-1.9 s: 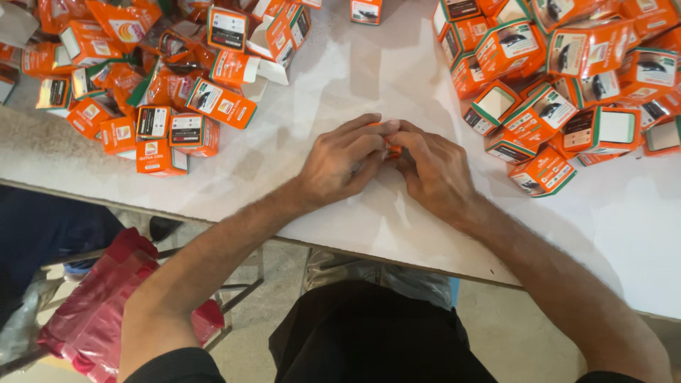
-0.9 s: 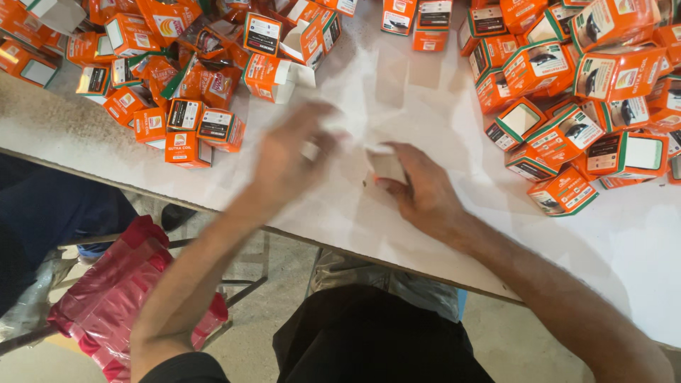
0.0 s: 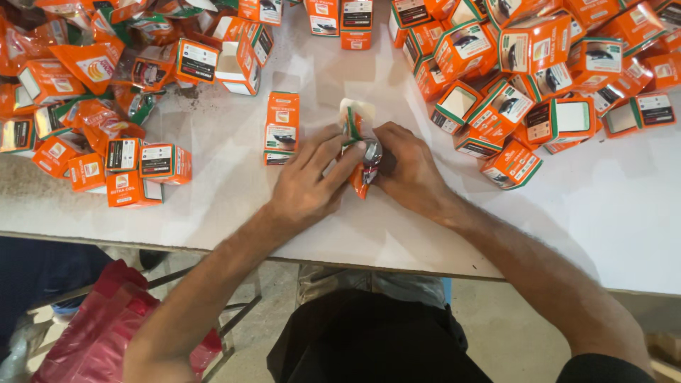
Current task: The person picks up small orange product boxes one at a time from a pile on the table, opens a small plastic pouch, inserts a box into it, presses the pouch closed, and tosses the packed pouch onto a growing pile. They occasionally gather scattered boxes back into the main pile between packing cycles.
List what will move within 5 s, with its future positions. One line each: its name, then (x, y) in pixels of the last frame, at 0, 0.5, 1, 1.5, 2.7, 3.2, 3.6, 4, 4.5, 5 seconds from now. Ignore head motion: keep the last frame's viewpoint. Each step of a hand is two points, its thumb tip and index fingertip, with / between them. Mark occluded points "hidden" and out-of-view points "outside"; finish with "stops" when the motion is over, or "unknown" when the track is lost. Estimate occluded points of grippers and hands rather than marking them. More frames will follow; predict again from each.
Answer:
small orange product box: (360, 136) (355, 136) (355, 140) (361, 138) (362, 141) (356, 137) (360, 135) (448, 16) hidden hidden
small orange product box: (282, 128) (282, 128) (282, 128) (282, 128) (282, 128) (282, 128) (282, 128) (269, 148) (365, 126) (338, 149)
orange and green plastic pouch: (362, 160) (356, 144) (353, 137) (362, 141) hidden hidden hidden hidden hidden hidden
left hand: (347, 171)/(359, 143) (359, 142)/(347, 132) (365, 127)/(353, 120) (361, 132)/(367, 118) (360, 164)/(361, 140) (353, 153)/(355, 133) (347, 159)/(353, 147) (285, 166)/(261, 128) (261, 143)/(264, 94) (166, 49)/(150, 25)
right hand: (366, 174)/(370, 137) (357, 177)/(362, 129) (360, 171)/(366, 133) (363, 165)/(385, 107) (367, 163)/(389, 122) (361, 159)/(378, 112) (361, 155)/(373, 110) (409, 76)/(474, 10) (355, 144)/(375, 99) (345, 180)/(346, 136)

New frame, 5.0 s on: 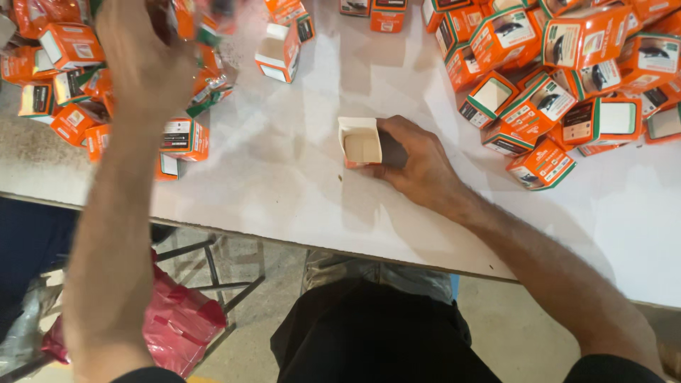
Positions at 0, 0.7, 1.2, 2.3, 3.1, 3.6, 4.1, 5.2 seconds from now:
small orange product box: (360, 144) (379, 140) (374, 133) (367, 151) (372, 157) outside hidden hidden
small orange product box: (278, 53) (278, 53) (278, 53) (278, 53) (278, 53) (278, 53) (422, 105) (377, 132)
orange and green plastic pouch: (194, 19) (331, 122) (368, 154) hidden hidden hidden hidden hidden
orange and green plastic pouch: hidden (340, 46) (340, 46) (340, 46) (340, 46) (340, 46) (341, 42) (384, 135)
left hand: (190, 28)/(176, 2) (328, 127)/(327, 94) (349, 171)/(372, 144) (358, 142)/(362, 136) (369, 185)/(369, 162) (294, 101)/(255, 72) (354, 114)/(355, 70) (380, 140)/(379, 126)
right hand: (361, 174)/(366, 130) (371, 170)/(380, 125) (371, 172)/(377, 129) (362, 173)/(372, 147) (374, 176)/(372, 155) (434, 82)/(526, 26) (394, 126)/(412, 82) (374, 165)/(382, 116)

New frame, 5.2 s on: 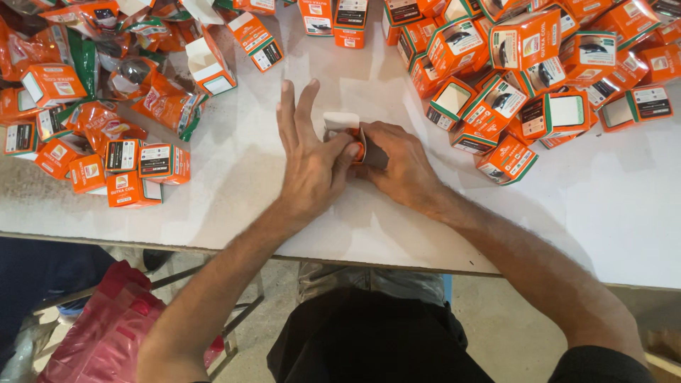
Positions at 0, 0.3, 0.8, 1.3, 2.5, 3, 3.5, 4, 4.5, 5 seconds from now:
small orange product box: (346, 140) (345, 141) (344, 142) (348, 150) (318, 91) stops
small orange product box: (210, 66) (210, 66) (210, 66) (210, 66) (334, 129) (342, 133) (340, 137) (335, 144) (331, 146) (334, 150)
orange and green plastic pouch: (171, 105) (171, 105) (171, 105) (171, 105) (171, 105) (243, 111) (338, 153) (336, 151) hidden hidden
left hand: (354, 148)/(351, 135) (344, 136)/(340, 120) (325, 130)/(334, 131) (349, 172)/(354, 146) (337, 147)/(329, 110) (236, 116)/(250, 90) (336, 164)/(342, 145) (340, 147)/(327, 125) (328, 148)/(332, 129) (330, 149)/(339, 122)
right hand: (351, 173)/(354, 125) (353, 171)/(366, 120) (353, 168)/(353, 140) (363, 167)/(373, 134) (336, 169)/(345, 105) (345, 160)/(351, 119) (355, 173)/(350, 129) (350, 175)/(349, 127) (349, 175)/(341, 140) (347, 173)/(352, 145)

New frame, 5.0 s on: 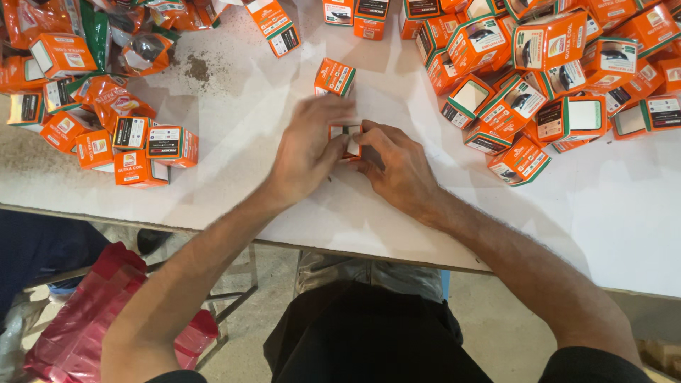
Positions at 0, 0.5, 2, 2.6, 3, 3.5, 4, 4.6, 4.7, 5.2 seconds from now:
small orange product box: (370, 17) (370, 17) outside outside stops
small orange product box: (334, 80) (334, 80) (439, 72) stops
small orange product box: hidden hidden outside (404, 124) (391, 121) (380, 126) (385, 133) (377, 127) (374, 127) (371, 130)
small orange product box: hidden hidden hidden hidden hidden outside (299, 4) stops
orange and green plastic pouch: hidden hidden hidden hidden hidden (327, 44) (385, 139) (377, 128) (377, 133) (370, 133)
left hand: (341, 141)/(351, 114) (347, 162)/(347, 148) outside (387, 59)/(381, 50) unknown
right hand: (355, 167)/(362, 139) (352, 165)/(371, 133) (422, 126)/(421, 80) (384, 134)/(420, 76) (374, 146)/(397, 89) (374, 152)/(390, 110) (389, 158)/(395, 119) (375, 159)/(392, 114) (374, 160)/(394, 114) (381, 158)/(379, 119)

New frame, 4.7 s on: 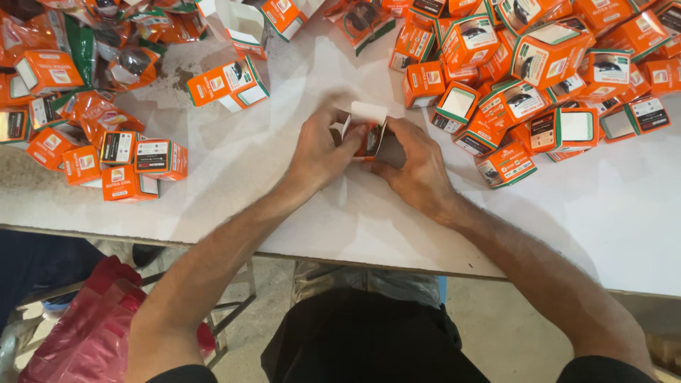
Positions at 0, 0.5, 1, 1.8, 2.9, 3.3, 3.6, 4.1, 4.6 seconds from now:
small orange product box: (226, 82) (226, 82) (226, 82) (226, 82) (370, 130) (368, 137) (368, 128) (365, 131) (361, 136)
orange and green plastic pouch: (361, 22) (361, 22) (361, 22) (361, 22) (375, 39) (334, 100) (373, 140) (368, 135) (365, 129)
left hand: (363, 127)/(363, 117) (345, 126)/(360, 129) (363, 167)/(366, 142) (361, 175)/(364, 156) (351, 61)/(376, 30) (343, 128)/(326, 99) (361, 160)/(371, 129) (368, 136)/(350, 105) (349, 125)/(356, 127)
right hand: (366, 167)/(384, 121) (373, 166)/(369, 127) (375, 165)/(392, 137) (374, 167)/(372, 144) (368, 158)/(380, 116) (364, 164)/(377, 127) (370, 157)/(376, 126) (368, 166)/(383, 120) (368, 166)/(370, 133)

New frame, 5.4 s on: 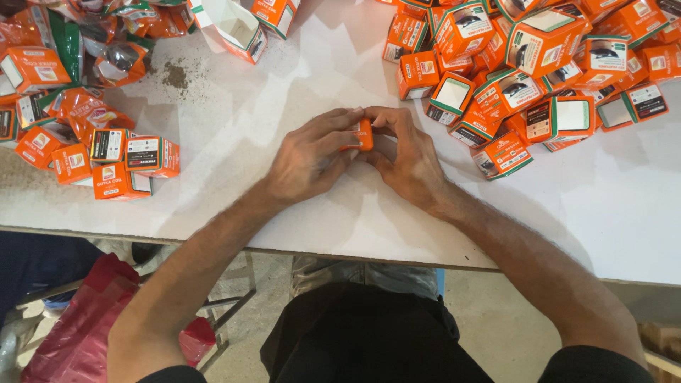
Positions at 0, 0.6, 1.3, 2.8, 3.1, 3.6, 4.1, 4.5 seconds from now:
small orange product box: (360, 135) (353, 131) (360, 21) stops
small orange product box: (238, 31) (238, 31) (364, 118) (353, 120) (350, 122) (350, 122) (351, 128) (348, 128)
orange and green plastic pouch: (120, 62) (120, 62) (120, 62) (355, 125) (354, 127) (352, 124) hidden hidden
left hand: (352, 156)/(354, 139) (335, 159)/(341, 135) (220, 32)/(223, 18) (346, 125)/(330, 96) (347, 115)/(344, 108) (346, 114)/(349, 110) (351, 144)/(354, 124) (326, 143)/(336, 118)
right hand: (363, 155)/(381, 123) (371, 148)/(366, 132) (351, 144)/(361, 98) (351, 158)/(362, 111) (351, 156)/(368, 113) (353, 155)/(356, 134) (359, 152)/(379, 121) (364, 151)/(368, 136)

